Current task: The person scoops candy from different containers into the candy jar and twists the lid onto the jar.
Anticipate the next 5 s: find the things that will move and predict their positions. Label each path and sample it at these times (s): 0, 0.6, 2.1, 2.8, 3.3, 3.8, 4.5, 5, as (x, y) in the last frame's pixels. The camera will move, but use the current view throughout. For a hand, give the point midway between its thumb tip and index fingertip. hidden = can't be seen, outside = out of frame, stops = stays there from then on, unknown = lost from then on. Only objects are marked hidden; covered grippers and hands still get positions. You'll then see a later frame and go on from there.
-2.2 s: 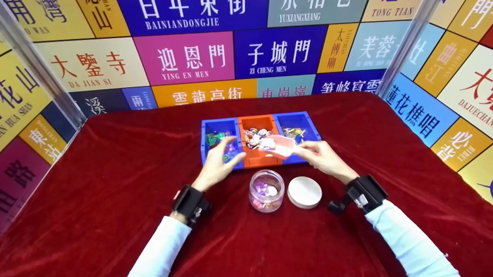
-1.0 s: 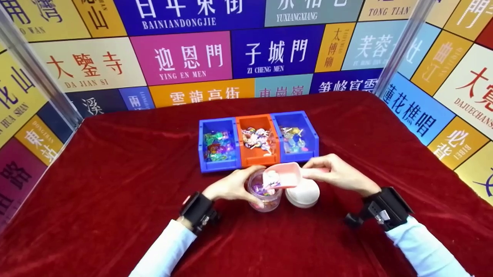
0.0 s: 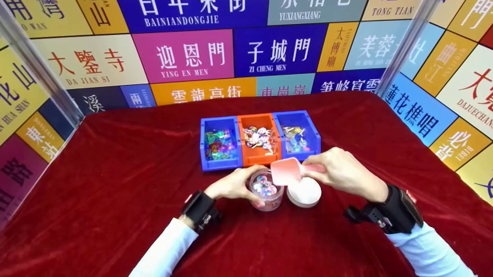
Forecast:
pink plastic scoop: (288, 172) (290, 170) (302, 139) (306, 140) (300, 143) (295, 138) (295, 135) (298, 134)
left hand: (271, 183) (269, 181) (209, 141) stops
right hand: (307, 170) (309, 168) (311, 136) (316, 131) (314, 136) (306, 141) (304, 140) (311, 140)

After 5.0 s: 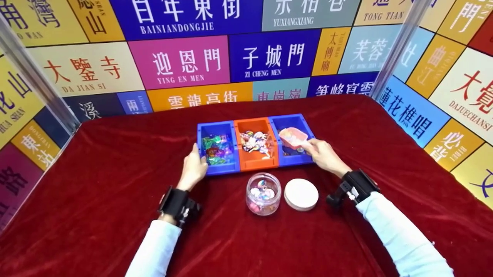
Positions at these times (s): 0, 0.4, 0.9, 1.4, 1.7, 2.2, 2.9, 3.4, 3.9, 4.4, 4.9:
pink plastic scoop: (294, 138) (300, 138) (298, 145) (285, 162) (282, 172) (285, 175) (288, 176) (286, 173) (274, 148) (261, 151) (256, 146)
left hand: (205, 146) (214, 142) (237, 146) (259, 171) (264, 181) (267, 189) (268, 188) (264, 185) (224, 145) (205, 141) (206, 144)
right hand: (307, 143) (315, 144) (317, 154) (305, 167) (304, 173) (305, 175) (310, 178) (308, 174) (288, 144) (275, 142) (271, 142)

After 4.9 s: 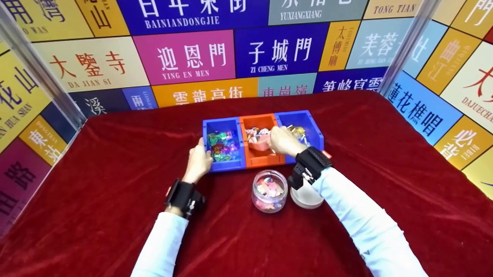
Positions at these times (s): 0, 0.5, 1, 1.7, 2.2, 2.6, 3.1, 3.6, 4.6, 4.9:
pink plastic scoop: (262, 143) (259, 140) (261, 139) (262, 138) (262, 135) (267, 134) (280, 152) (286, 174) (288, 169) (274, 156)
left hand: (211, 140) (210, 141) (211, 140) (211, 141) (212, 141) (213, 141) (240, 137) (268, 179) (262, 181) (225, 149)
right hand: (277, 139) (274, 143) (272, 141) (272, 145) (271, 142) (282, 141) (301, 157) (307, 171) (310, 167) (293, 152)

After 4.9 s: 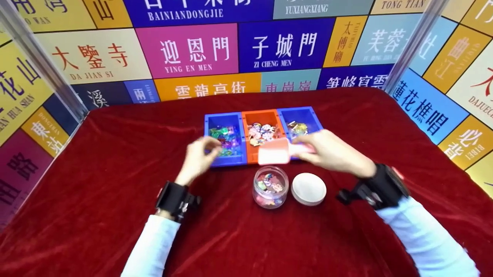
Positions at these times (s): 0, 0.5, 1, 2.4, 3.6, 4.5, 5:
pink plastic scoop: (277, 152) (233, 142) (221, 144) (224, 141) (232, 133) (272, 143) (287, 162)
left hand: (227, 144) (213, 138) (214, 139) (213, 139) (208, 133) (235, 132) (267, 165)
right hand: (295, 148) (246, 138) (236, 139) (235, 144) (250, 134) (295, 146) (311, 161)

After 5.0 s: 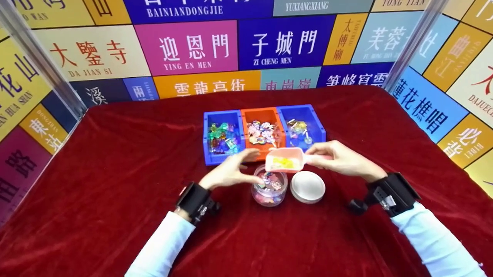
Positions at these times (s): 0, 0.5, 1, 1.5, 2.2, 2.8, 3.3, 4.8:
pink plastic scoop: (287, 160) (289, 166) (290, 168) (291, 168) (294, 164) (269, 141) (263, 139) (261, 131)
left hand: (266, 162) (272, 177) (272, 177) (272, 178) (271, 175) (218, 128) (212, 133) (211, 134)
right hand: (310, 159) (312, 164) (312, 165) (310, 165) (313, 158) (285, 134) (281, 133) (273, 135)

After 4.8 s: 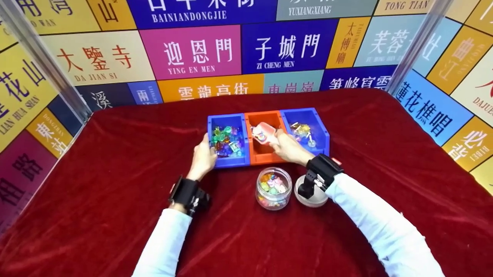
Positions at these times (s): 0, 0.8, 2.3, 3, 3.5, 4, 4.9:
pink plastic scoop: (265, 134) (276, 129) (296, 174) (297, 172) (296, 173) (300, 163) (316, 137)
left hand: (215, 137) (225, 127) (277, 181) (278, 182) (278, 182) (277, 182) (239, 142)
right hand: (277, 139) (295, 136) (321, 171) (318, 169) (315, 169) (322, 160) (329, 133)

